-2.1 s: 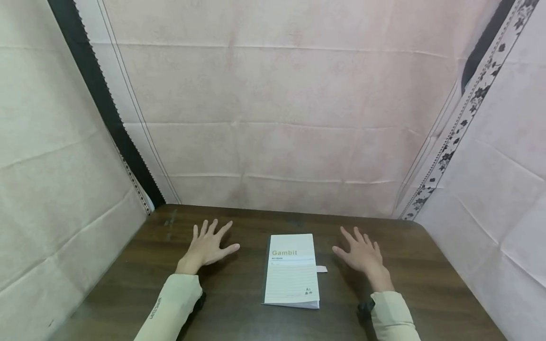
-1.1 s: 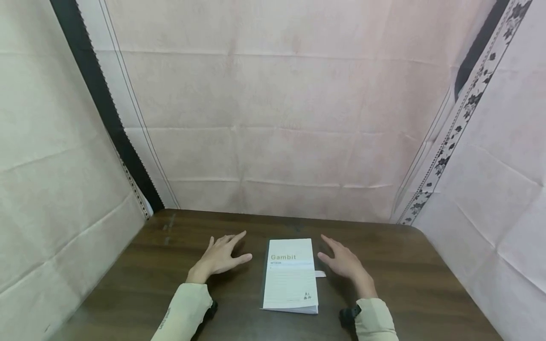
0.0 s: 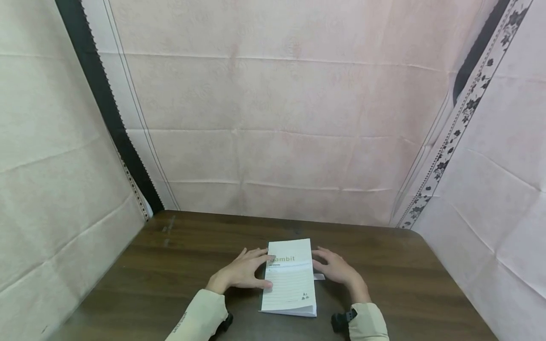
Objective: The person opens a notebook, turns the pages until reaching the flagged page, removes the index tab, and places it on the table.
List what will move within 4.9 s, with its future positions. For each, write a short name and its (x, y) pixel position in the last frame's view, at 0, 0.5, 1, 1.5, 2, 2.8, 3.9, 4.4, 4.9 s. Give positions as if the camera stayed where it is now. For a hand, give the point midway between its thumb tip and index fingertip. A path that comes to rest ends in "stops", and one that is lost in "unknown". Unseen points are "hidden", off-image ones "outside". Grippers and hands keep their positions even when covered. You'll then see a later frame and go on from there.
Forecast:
white Gambit notebook: (289, 277) (288, 277) (289, 278) (289, 278) (286, 278) (273, 274) (262, 276) stops
left hand: (272, 270) (284, 276) (297, 276) (298, 273) (281, 257) (245, 237) (224, 260) (235, 267) (256, 272)

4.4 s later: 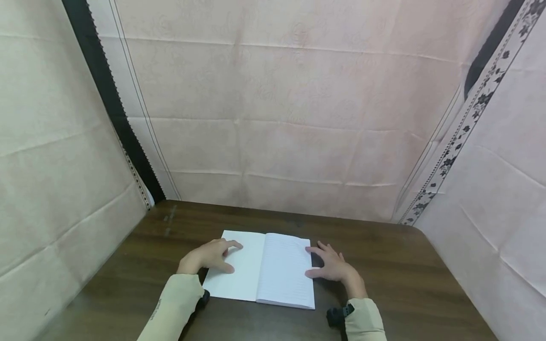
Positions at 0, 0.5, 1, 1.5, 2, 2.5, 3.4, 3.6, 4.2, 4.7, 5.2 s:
left hand: (235, 259) (255, 264) (269, 274) (284, 287) (289, 283) (285, 267) (260, 240) (253, 241) (235, 255) (227, 263) (226, 263)

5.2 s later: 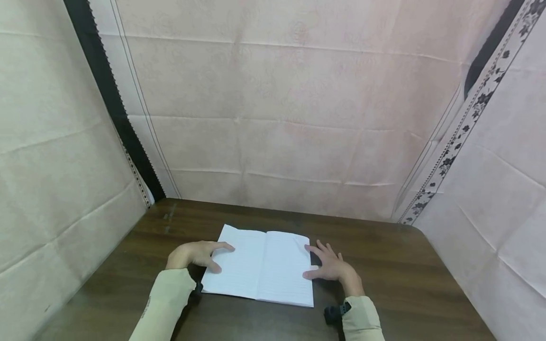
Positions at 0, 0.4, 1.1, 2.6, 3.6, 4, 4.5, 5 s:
left hand: (226, 261) (229, 262) (256, 269) (284, 286) (282, 280) (279, 276) (270, 267) (252, 263)

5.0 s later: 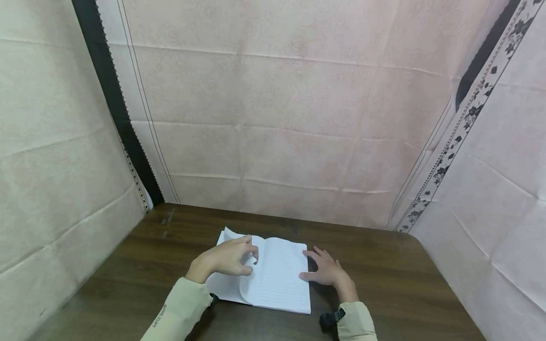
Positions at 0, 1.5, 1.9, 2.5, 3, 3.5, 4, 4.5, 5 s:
left hand: (251, 267) (237, 279) (252, 287) (272, 293) (280, 298) (280, 295) (277, 289) (280, 278) (285, 267)

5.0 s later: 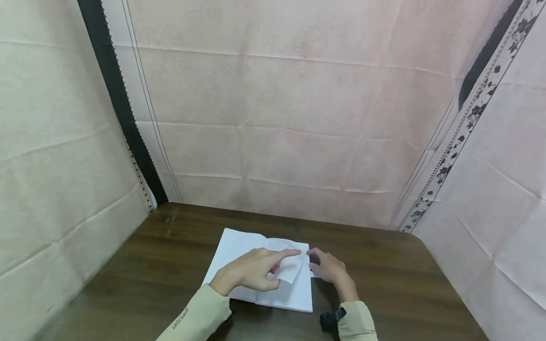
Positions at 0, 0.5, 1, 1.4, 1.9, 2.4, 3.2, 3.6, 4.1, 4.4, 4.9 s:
left hand: (287, 266) (286, 260) (275, 250) (259, 254) (241, 274) (228, 274) (224, 270) (240, 271) (255, 276) (265, 281) (276, 290)

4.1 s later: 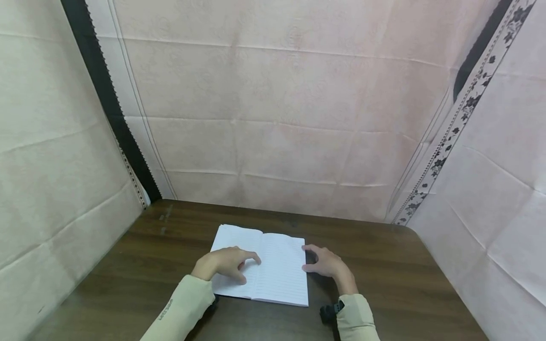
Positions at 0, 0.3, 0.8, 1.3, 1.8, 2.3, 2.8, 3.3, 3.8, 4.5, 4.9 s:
left hand: (251, 273) (260, 278) (272, 286) (275, 289) (282, 287) (283, 284) (287, 293) (287, 270) (288, 254) (264, 262) (249, 262)

